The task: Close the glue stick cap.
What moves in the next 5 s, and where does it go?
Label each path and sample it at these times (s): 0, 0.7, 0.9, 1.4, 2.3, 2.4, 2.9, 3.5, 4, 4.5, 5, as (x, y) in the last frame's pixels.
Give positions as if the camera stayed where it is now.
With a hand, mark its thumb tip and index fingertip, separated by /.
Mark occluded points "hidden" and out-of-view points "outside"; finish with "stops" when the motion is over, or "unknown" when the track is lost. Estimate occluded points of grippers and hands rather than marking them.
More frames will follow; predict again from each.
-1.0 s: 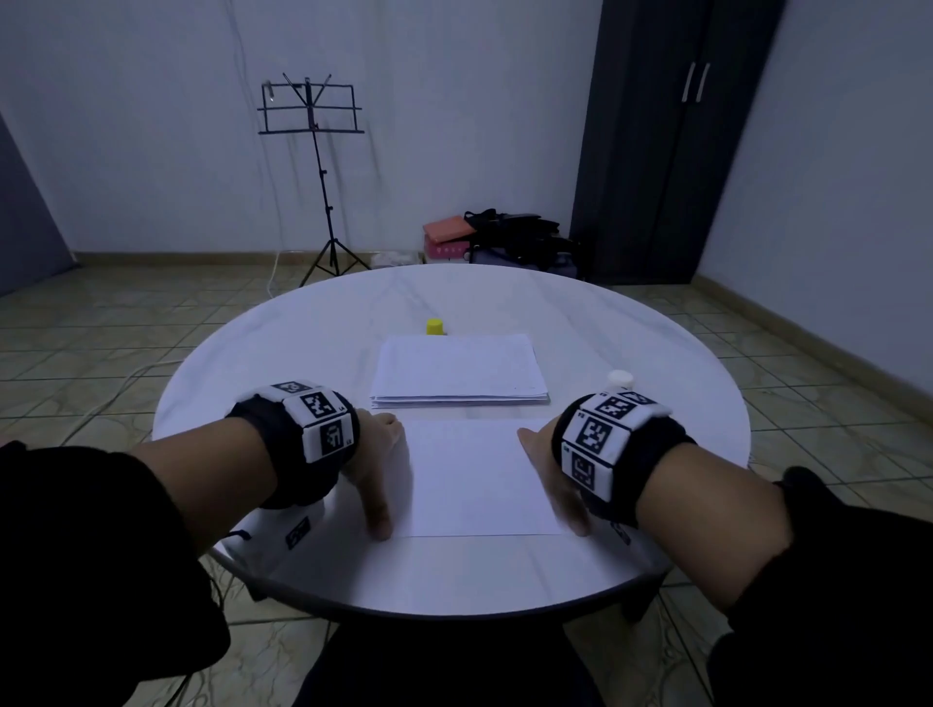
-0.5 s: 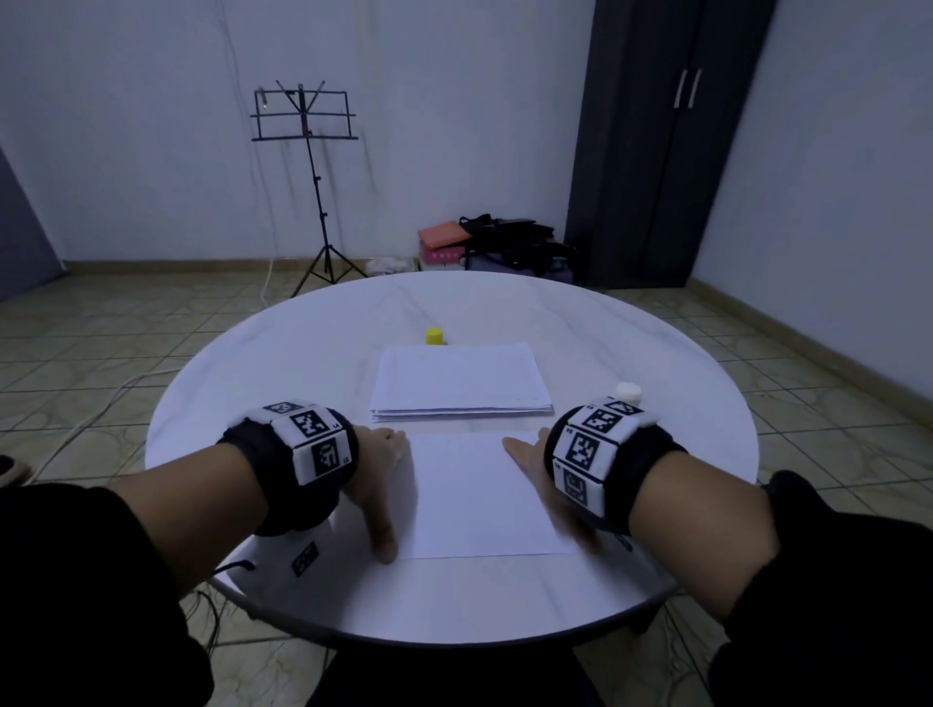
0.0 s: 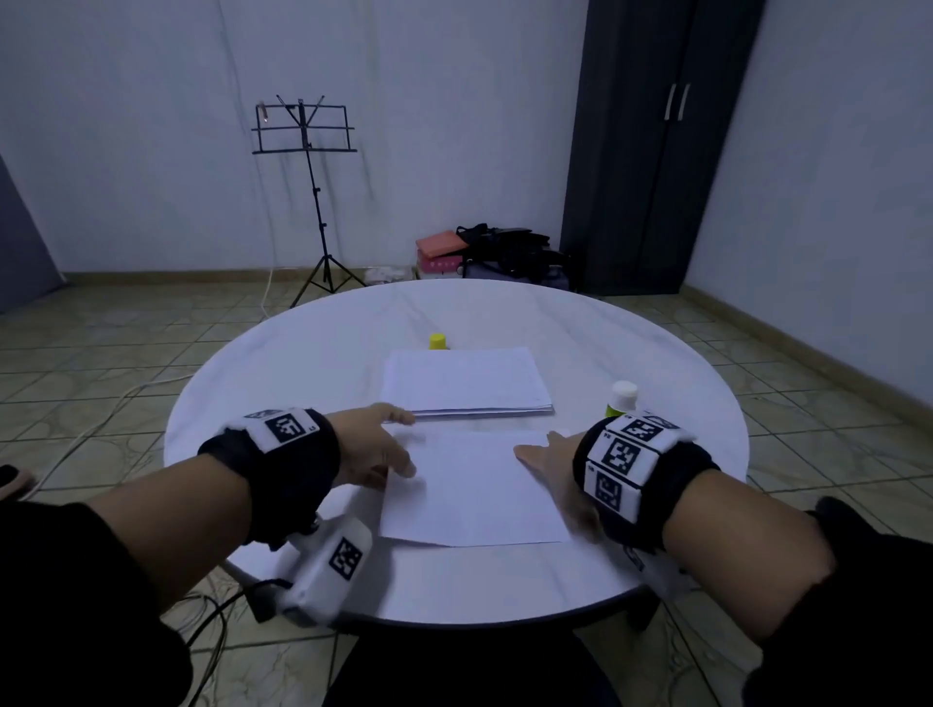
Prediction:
white paper sheet: (474, 485) (446, 381) (448, 371) (451, 362) (469, 354) stops
yellow glue stick: (620, 408) (620, 408) (620, 408) (620, 408) (620, 408) (620, 408) (548, 383) (459, 363) (450, 354) (442, 349) (436, 347)
left hand: (409, 478)/(424, 430) (389, 396)/(405, 361) (404, 387)/(415, 361) (436, 411)/(401, 357) (580, 436)/(555, 398) (617, 443)/(591, 408) (549, 386)/(552, 378) (461, 357)/(471, 355) (452, 348)/(462, 345) (442, 338)/(455, 337) (434, 337)/(450, 338)
right hand: (566, 510)/(533, 462) (516, 404)/(518, 403) (501, 398)/(518, 387) (497, 428)/(535, 377) (567, 503)/(600, 490) (604, 498)/(632, 491) (556, 429)/(553, 428) (459, 418)/(477, 420) (453, 407)/(474, 405) (461, 386)/(459, 394) (442, 390)/(457, 396)

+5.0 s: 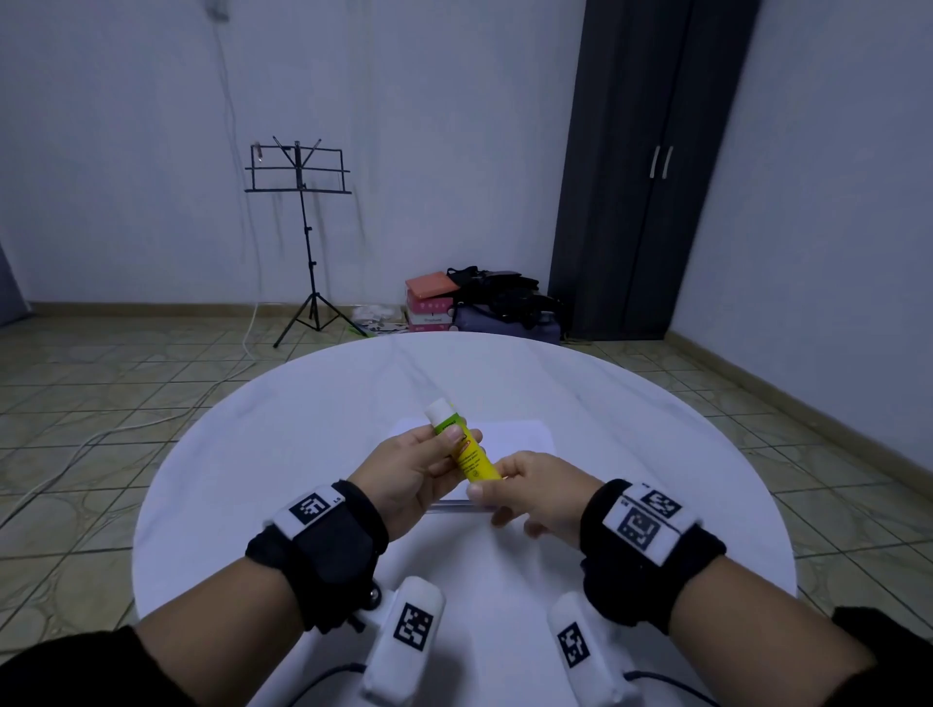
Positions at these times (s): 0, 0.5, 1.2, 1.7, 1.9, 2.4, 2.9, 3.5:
yellow glue stick: (465, 448) (456, 435) (426, 468) (429, 472) (432, 474) (478, 508) (496, 510) (495, 504)
yellow glue stick cap: hidden hidden (441, 409) (440, 400) (460, 412) (489, 453) (497, 464) (496, 458)
left hand: (457, 427)/(473, 428) (448, 417)/(463, 417) (428, 453)/(432, 458) (434, 460)/(437, 466) (443, 462)/(440, 469) (488, 510)/(487, 496) (515, 515)/(511, 501) (511, 508)/(504, 500)
right hand: (466, 490)/(482, 496) (462, 485)/(481, 494) (443, 405)/(426, 387) (442, 384)/(431, 382) (460, 403)/(459, 390) (493, 453)/(479, 426) (493, 463)/(480, 428) (485, 461)/(489, 437)

